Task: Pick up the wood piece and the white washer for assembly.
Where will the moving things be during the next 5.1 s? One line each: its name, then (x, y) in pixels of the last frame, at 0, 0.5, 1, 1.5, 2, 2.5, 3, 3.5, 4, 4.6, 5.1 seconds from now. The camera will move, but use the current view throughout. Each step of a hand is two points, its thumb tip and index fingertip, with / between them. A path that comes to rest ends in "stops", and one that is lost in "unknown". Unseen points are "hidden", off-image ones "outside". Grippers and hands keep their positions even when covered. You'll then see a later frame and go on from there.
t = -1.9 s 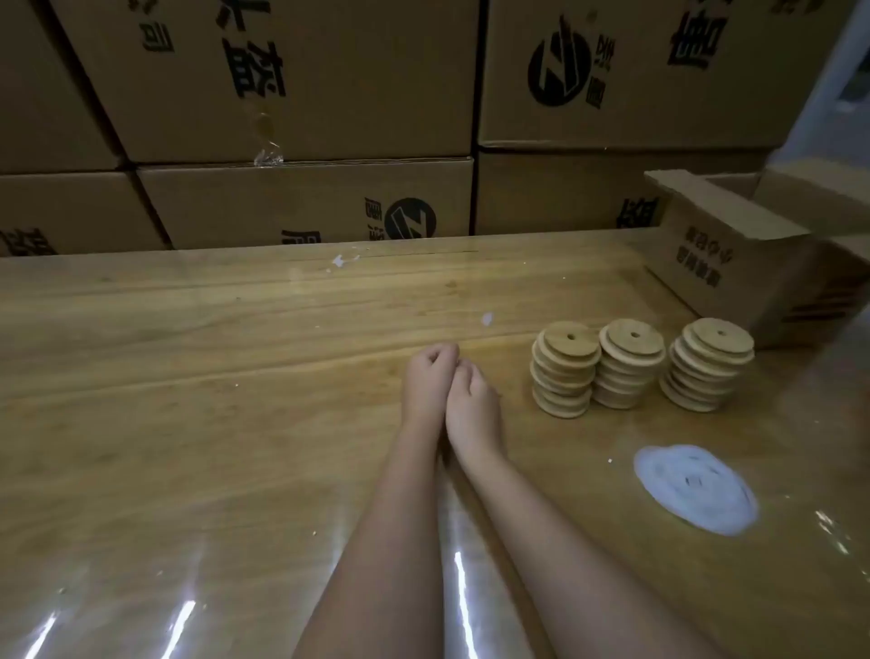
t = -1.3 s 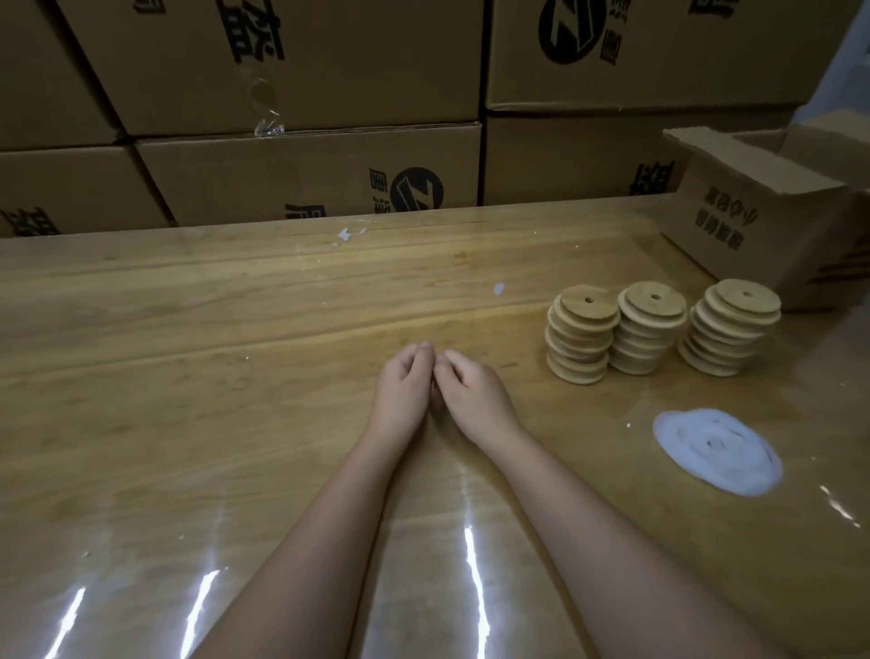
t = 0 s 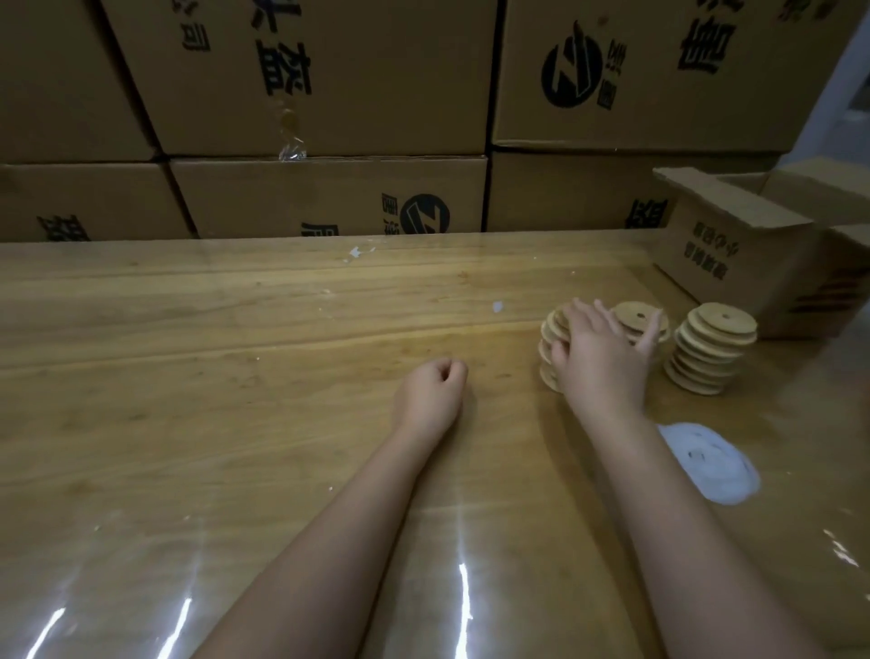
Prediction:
round wooden lid with center hole: (574, 319) (573, 316) (457, 373) (452, 361) (451, 360) (448, 357) (446, 356) (437, 352) (436, 350) (431, 348) (425, 343)
pile of white silicone washers: (710, 462) (710, 462) (710, 462) (710, 462) (694, 460) (681, 456) (565, 418) (512, 395) (521, 416) (518, 403) (518, 403)
left hand: (455, 358)/(452, 394) (447, 364)/(450, 397) (445, 355)/(460, 364) (435, 362)/(442, 358) (432, 361)/(438, 358) (428, 359)/(432, 355) (428, 360)/(432, 354) (418, 356)/(424, 349) (417, 356)/(423, 350) (416, 350)/(418, 348) (411, 350)/(415, 344)
right hand: (557, 337)/(564, 306) (586, 343)/(575, 304) (482, 383)/(453, 351) (498, 384)/(480, 368) (687, 468)/(693, 416) (663, 461)/(679, 442) (553, 427)/(555, 395) (502, 386)/(509, 368) (546, 370)/(547, 375) (536, 374)/(548, 381) (496, 325)/(495, 320)

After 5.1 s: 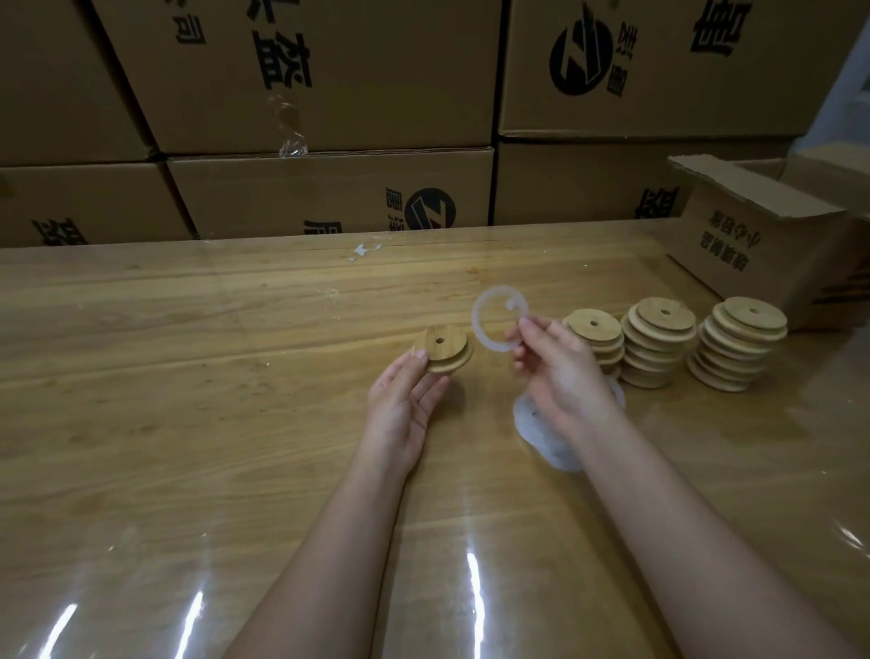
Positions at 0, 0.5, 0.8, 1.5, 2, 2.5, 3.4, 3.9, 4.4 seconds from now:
round wooden lid with center hole: (442, 347) (454, 345) (461, 351) (464, 355) (469, 357) (468, 360) (468, 365) (466, 369) (455, 363)
white silicone washer: (500, 318) (464, 346) (463, 352) (463, 356) (467, 358) (473, 362) (471, 365) (466, 365) (454, 359)
left hand: (428, 354)/(431, 347) (444, 354)/(445, 340) (448, 356)/(452, 345) (451, 361)/(455, 348) (454, 365)/(459, 343) (454, 370)/(463, 343) (450, 364)/(462, 348) (444, 362)/(447, 338) (430, 356)/(433, 337)
right hand: (517, 327)/(515, 322) (484, 346)/(484, 346) (480, 348)/(483, 349) (480, 349)/(483, 352) (483, 343)/(490, 359) (493, 341)/(495, 353) (493, 343)/(492, 342) (490, 349)/(485, 343) (483, 350)/(476, 343)

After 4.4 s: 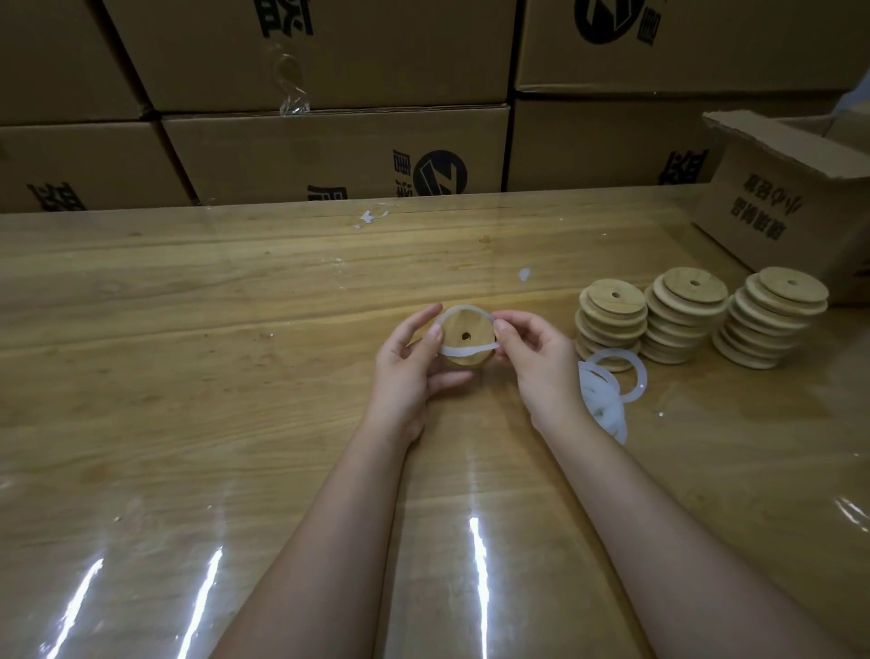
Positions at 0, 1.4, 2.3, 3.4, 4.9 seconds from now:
round wooden lid with center hole: (466, 336) (457, 331) (445, 332) (477, 328) (473, 337)
white silicone washer: (466, 332) (459, 330) (447, 337) (477, 328) (473, 334)
left hand: (441, 329)/(443, 308) (432, 328)/(453, 327) (423, 329)/(441, 333) (447, 330)/(451, 335) (437, 329)/(440, 342)
right hand: (496, 322)/(489, 315) (476, 342)/(480, 358) (462, 365)/(471, 373) (483, 334)/(487, 335) (483, 332)/(477, 335)

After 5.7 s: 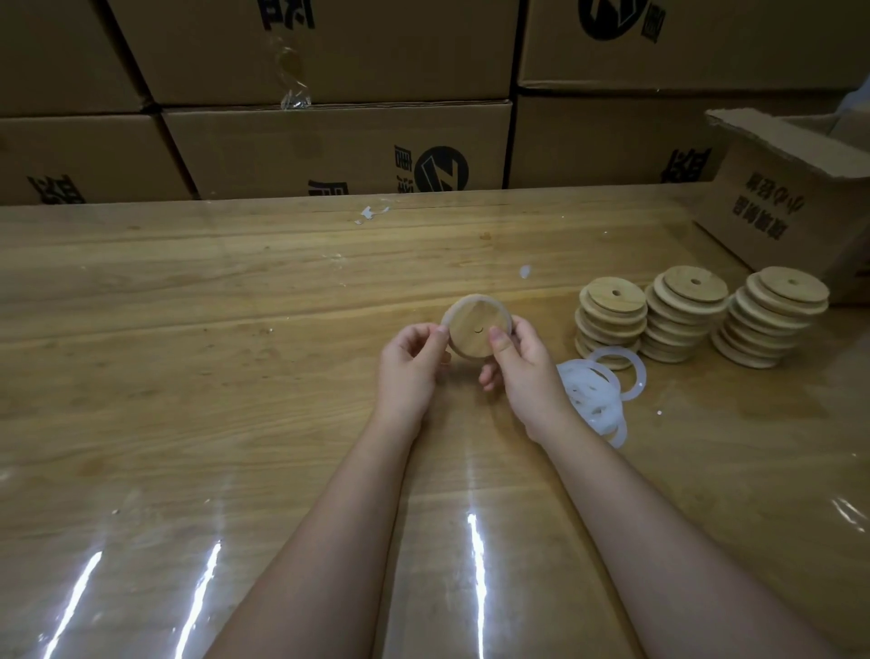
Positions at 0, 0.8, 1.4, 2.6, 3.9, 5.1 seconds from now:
round wooden lid with center hole: (477, 326) (469, 314) (465, 329) (459, 338) (459, 346) (467, 340)
white silicone washer: (476, 325) (469, 316) (465, 332) (459, 340) (458, 340) (467, 337)
left hand: (443, 328)/(448, 337) (459, 331)/(454, 313) (466, 340)/(463, 313) (465, 344)/(463, 319) (457, 342)/(458, 313) (463, 343)/(451, 311)
right hand: (488, 325)/(480, 327) (486, 329)/(499, 297) (489, 329)/(483, 329) (476, 340)/(478, 337) (483, 336)/(485, 332) (489, 329)/(495, 336)

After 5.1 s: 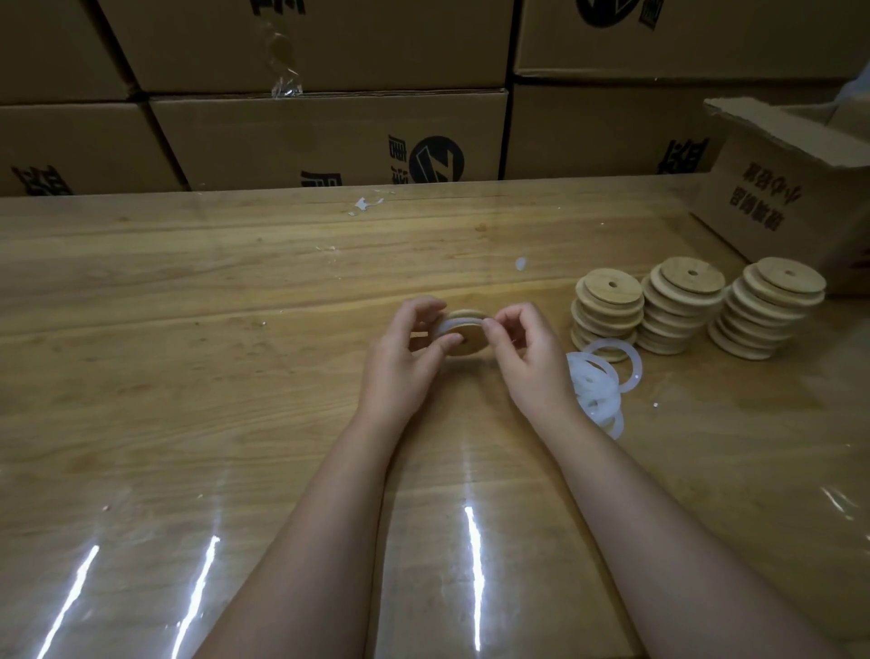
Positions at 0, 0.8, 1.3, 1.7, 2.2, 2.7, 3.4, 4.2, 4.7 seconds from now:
round wooden lid with center hole: (462, 333) (469, 325) (466, 329) (470, 331) (469, 335) (473, 326) (467, 331) (469, 328) (477, 313)
white silicone washer: (462, 330) (469, 321) (466, 325) (470, 327) (467, 331) (473, 325) (465, 328) (469, 327) (477, 312)
left hand: (458, 336)/(446, 303) (442, 326)/(440, 318) (442, 331)/(438, 325) (442, 329)/(440, 333) (431, 329)/(428, 329) (444, 330)/(440, 329) (430, 329)/(436, 327) (434, 324)/(439, 328) (436, 322)/(435, 317)
right hand: (484, 321)/(491, 329) (483, 328)/(480, 304) (482, 329)/(480, 305) (486, 327)/(477, 305) (486, 327)/(478, 309) (490, 321)/(482, 306) (482, 327)/(472, 310) (484, 323)/(474, 306) (494, 312)/(486, 299)

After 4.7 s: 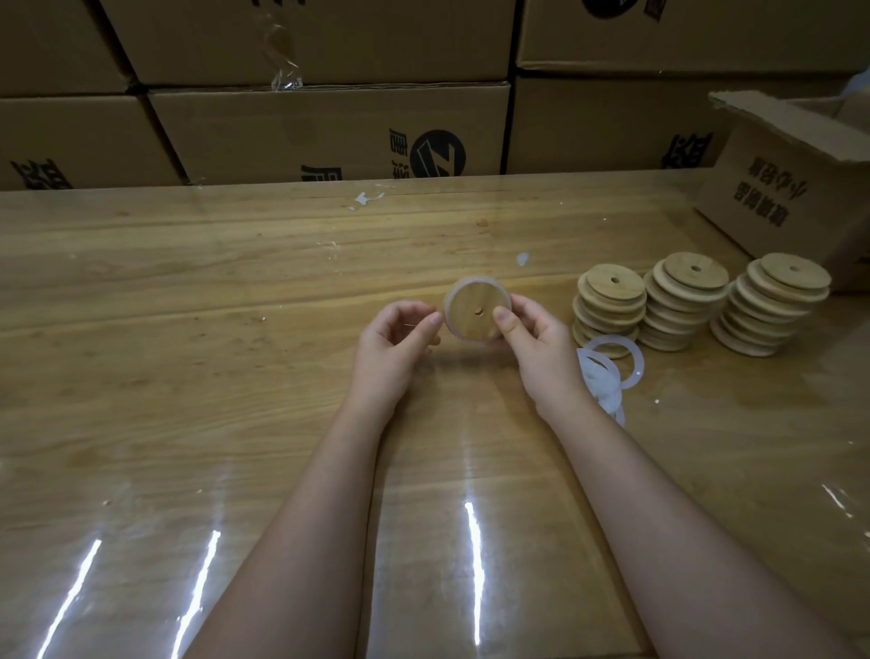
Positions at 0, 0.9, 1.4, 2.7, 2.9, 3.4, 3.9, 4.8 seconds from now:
round wooden lid with center hole: (478, 308) (455, 316) (446, 319) (449, 307) (448, 307) (430, 329) (447, 333) (420, 333)
white silicone washer: (478, 307) (455, 322) (446, 321) (449, 304) (448, 304) (430, 328) (447, 332) (420, 333)
left hand: (437, 317)/(435, 313) (425, 311)/(418, 308) (416, 309)/(424, 304) (429, 324)/(423, 286) (430, 320)/(424, 280) (409, 320)/(416, 303) (441, 344)/(445, 315) (410, 320)/(389, 301)
right hand: (495, 308)/(487, 295) (482, 303)/(473, 296) (475, 310)/(460, 303) (483, 315)/(476, 284) (478, 310)/(477, 285) (462, 338)/(452, 312) (475, 328)/(474, 326) (476, 334)/(473, 333)

